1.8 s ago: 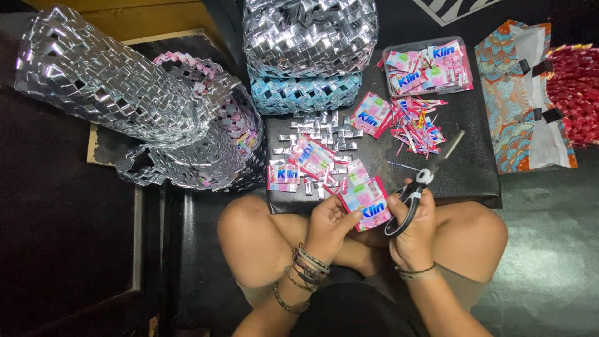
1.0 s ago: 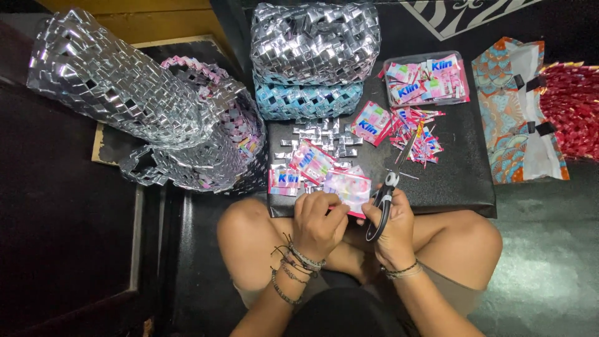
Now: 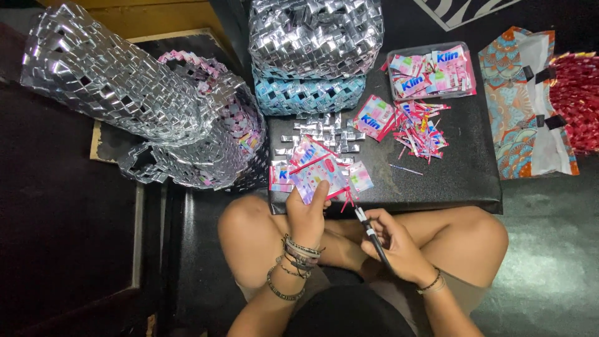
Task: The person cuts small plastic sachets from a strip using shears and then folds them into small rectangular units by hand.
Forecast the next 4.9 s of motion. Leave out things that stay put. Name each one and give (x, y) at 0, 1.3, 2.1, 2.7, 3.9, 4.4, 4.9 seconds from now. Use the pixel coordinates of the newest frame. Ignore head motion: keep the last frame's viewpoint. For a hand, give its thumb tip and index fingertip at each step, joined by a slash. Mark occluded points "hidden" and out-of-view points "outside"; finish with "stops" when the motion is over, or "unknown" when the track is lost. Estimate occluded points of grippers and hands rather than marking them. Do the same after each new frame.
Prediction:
black and white shears: (363, 220) (367, 218) (370, 217) (370, 218) (408, 184) stops
pink Klin sachet: (318, 180) (320, 182) (325, 184) (326, 185) (330, 194) (354, 183) (340, 191)
left hand: (324, 186)/(322, 186) (327, 188)/(325, 189) (330, 191)/(328, 190) (332, 191)/(330, 191) (305, 194)/(325, 180) (321, 190)/(327, 175) (336, 190)/(335, 191)
right hand: (361, 246)/(361, 220) (360, 240)/(361, 218) (361, 237)/(362, 216) (362, 236)/(362, 216) (375, 215)/(374, 201) (364, 188)/(361, 188) (357, 194)/(353, 193)

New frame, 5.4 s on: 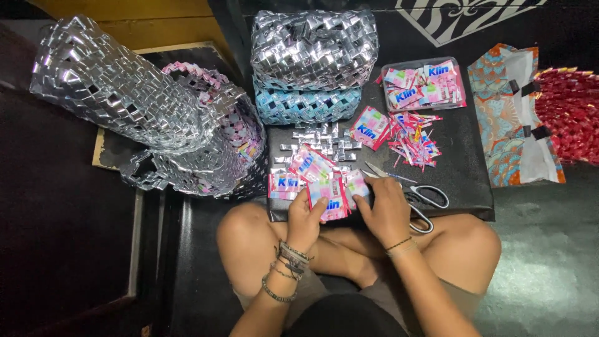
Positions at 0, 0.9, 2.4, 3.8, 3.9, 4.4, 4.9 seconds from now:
pink Klin sachet: (328, 198) (326, 196) (350, 219) (359, 225) stops
left hand: (325, 198)/(324, 195) (326, 200)/(323, 189) (345, 214)/(350, 209) (354, 231)/(354, 197) (354, 230)/(353, 197) (355, 232)/(355, 201) (352, 217)/(353, 208)
right hand: (356, 199)/(367, 181) (353, 197)/(359, 180) (361, 218)/(363, 196) (366, 238)/(368, 201) (368, 237)/(370, 203) stops

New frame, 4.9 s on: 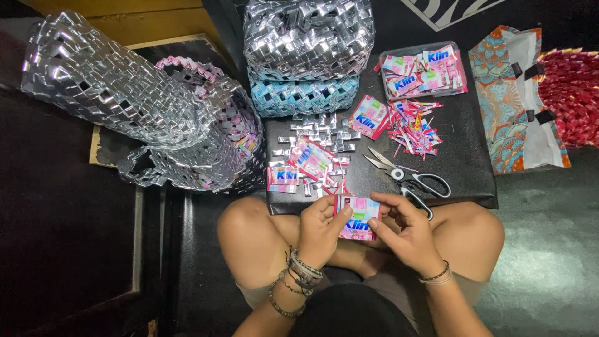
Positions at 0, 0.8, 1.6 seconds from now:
left hand: (350, 209)/(351, 200) (353, 212)/(349, 219) (351, 215)/(344, 222)
right hand: (368, 225)/(372, 196) (363, 223)/(370, 228) (372, 214)/(370, 214)

